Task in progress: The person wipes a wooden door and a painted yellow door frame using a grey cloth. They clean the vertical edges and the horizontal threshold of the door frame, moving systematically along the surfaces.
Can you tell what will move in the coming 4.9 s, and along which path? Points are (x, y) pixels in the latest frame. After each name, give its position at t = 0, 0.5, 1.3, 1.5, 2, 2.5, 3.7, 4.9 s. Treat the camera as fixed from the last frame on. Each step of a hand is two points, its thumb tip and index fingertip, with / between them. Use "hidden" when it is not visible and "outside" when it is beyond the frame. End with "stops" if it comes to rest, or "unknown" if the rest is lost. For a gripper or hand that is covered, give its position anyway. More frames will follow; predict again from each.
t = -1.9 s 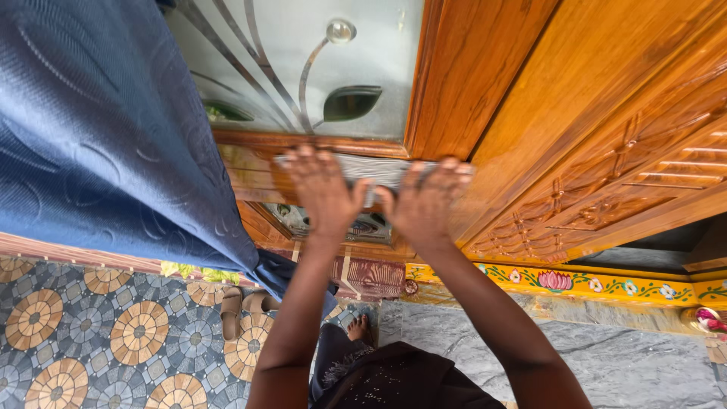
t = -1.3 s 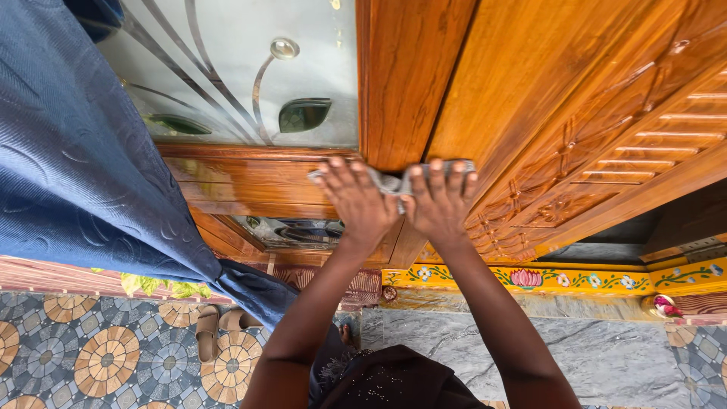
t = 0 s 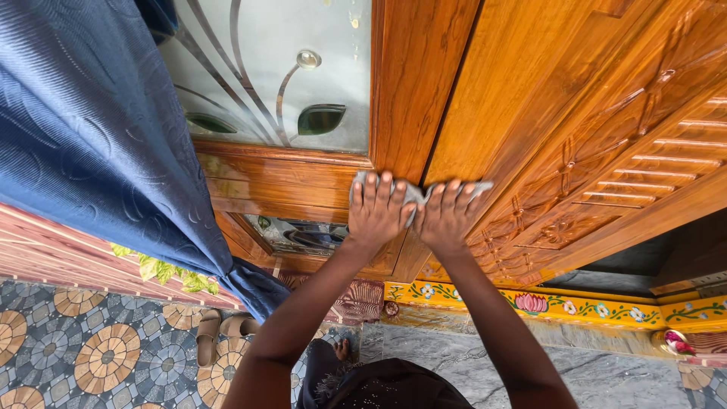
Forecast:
grey cloth: (417, 194) (391, 223) (403, 206) (393, 237) (389, 231) (441, 110) (426, 134) (371, 205)
left hand: (412, 203)/(401, 179) (385, 235)/(381, 206) (398, 215)/(384, 182) (385, 245)/(376, 221) (381, 235)/(367, 209) (408, 140)/(409, 110) (393, 143)/(387, 136) (362, 224)/(346, 195)
right hand: (419, 204)/(440, 183) (398, 235)/(406, 211) (405, 222)/(438, 199) (396, 247)/(421, 233) (394, 237)/(410, 213) (442, 134)/(467, 93) (445, 153)/(483, 121) (373, 223)/(396, 199)

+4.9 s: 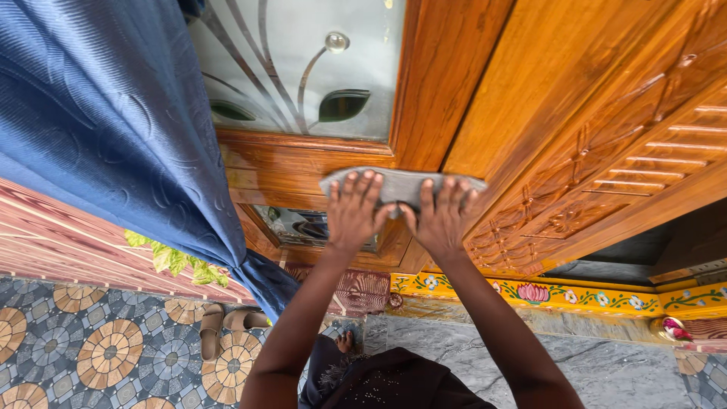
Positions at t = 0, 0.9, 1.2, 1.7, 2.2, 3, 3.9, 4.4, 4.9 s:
grey cloth: (401, 187) (396, 211) (473, 147) (477, 123) (435, 222) (445, 134) (431, 154) (420, 213) (431, 192)
left hand: (391, 208)/(377, 178) (396, 224)/(379, 197) (467, 179)/(472, 138) (495, 151)/(498, 109) (434, 234)/(438, 216) (425, 172)/(428, 134) (403, 174)/(411, 154) (401, 244)/(410, 217) (435, 237)/(427, 191)
right hand: (401, 207)/(428, 181) (410, 223)/(409, 205) (472, 173)/(488, 143) (510, 153)/(548, 116) (441, 233)/(467, 212) (443, 155)/(472, 119) (430, 170)/(436, 141) (419, 221)/(428, 203) (435, 207)/(440, 179)

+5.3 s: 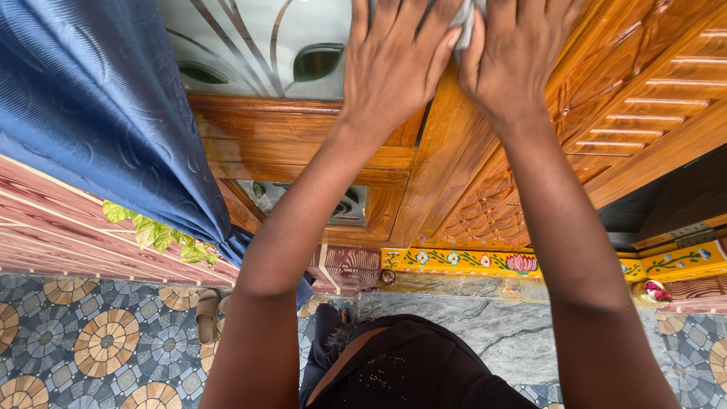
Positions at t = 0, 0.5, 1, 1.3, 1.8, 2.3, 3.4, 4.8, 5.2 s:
grey cloth: (466, 17) (401, 197) (431, 113) outside (435, 169) (420, 206) (409, 215) (428, 191) (429, 208)
left hand: (450, 47)/outside (402, 220)/(405, 195) (437, 150)/(444, 106) (520, 20)/outside (434, 198)/(439, 165) (407, 225)/(429, 205) (399, 243)/(401, 221) (425, 220)/(431, 189) (421, 237)/(433, 205)
right hand: (471, 27)/outside (411, 204)/(419, 184) (461, 109)/(487, 82) outside (452, 169)/(475, 146) (423, 216)/(436, 193) (413, 215)/(427, 192) (445, 196)/(464, 180) (433, 208)/(440, 195)

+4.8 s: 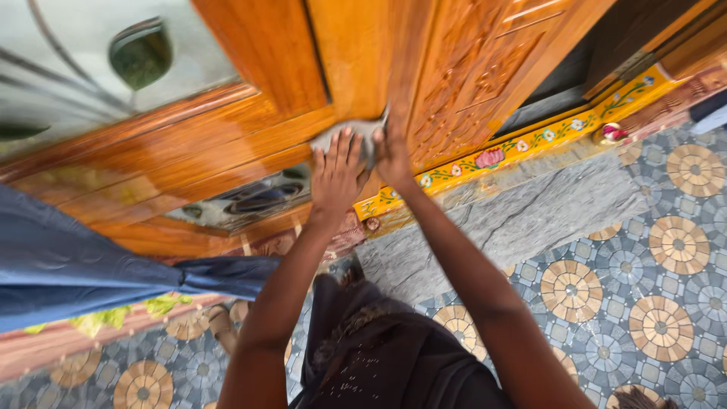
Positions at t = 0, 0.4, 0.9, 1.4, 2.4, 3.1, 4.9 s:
grey cloth: (357, 139) (368, 154) (347, 77) (364, 142) (368, 150) (340, 133) outside
left hand: (368, 170)/(358, 135) (372, 189)/(369, 151) (375, 136)/(349, 83) (380, 199)/(367, 150) (378, 197)/(385, 153) (343, 185)/(323, 141) outside
right hand: (377, 136)/(390, 110) (374, 152)/(376, 134) (369, 102)/(382, 65) (372, 152)/(386, 125) (371, 177)/(386, 142) (336, 158)/(340, 120) unknown

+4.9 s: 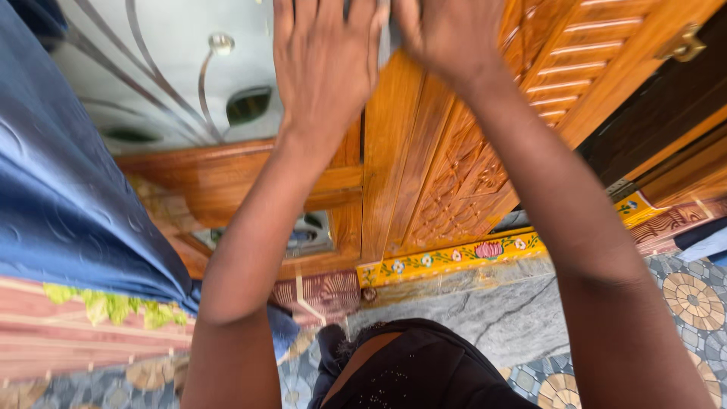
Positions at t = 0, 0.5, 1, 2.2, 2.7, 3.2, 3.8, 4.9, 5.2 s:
grey cloth: (389, 28) (351, 96) (327, 139) hidden hidden (343, 102) (359, 153) (340, 250) (343, 263)

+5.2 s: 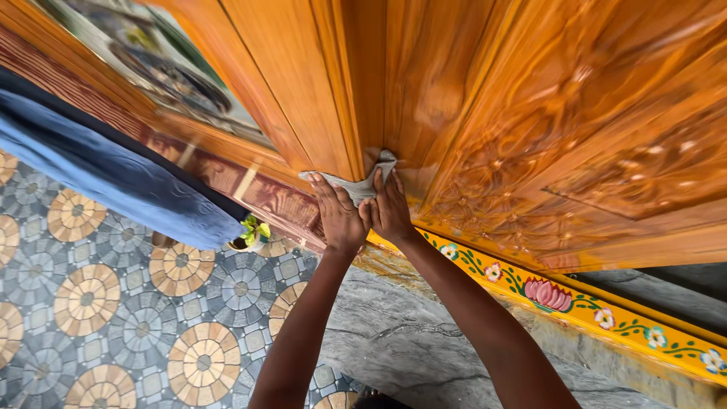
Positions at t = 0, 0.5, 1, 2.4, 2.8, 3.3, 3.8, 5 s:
grey cloth: (357, 185) (379, 220) (386, 244) (419, 247) (534, 299) (503, 286) (408, 246) (517, 292)
left hand: (366, 199)/(333, 178) (385, 231)/(361, 222) (393, 257)/(377, 242) (423, 251)/(412, 233) (520, 312)/(527, 287) (487, 295)/(494, 273) (403, 258)/(399, 232) (501, 304)/(506, 279)
right hand: (370, 200)/(380, 168) (383, 231)/(392, 207) (393, 255)/(398, 238) (422, 269)/(427, 244) (528, 318)/(543, 294) (499, 304)/(513, 282) (407, 265)/(416, 243) (513, 305)/(528, 289)

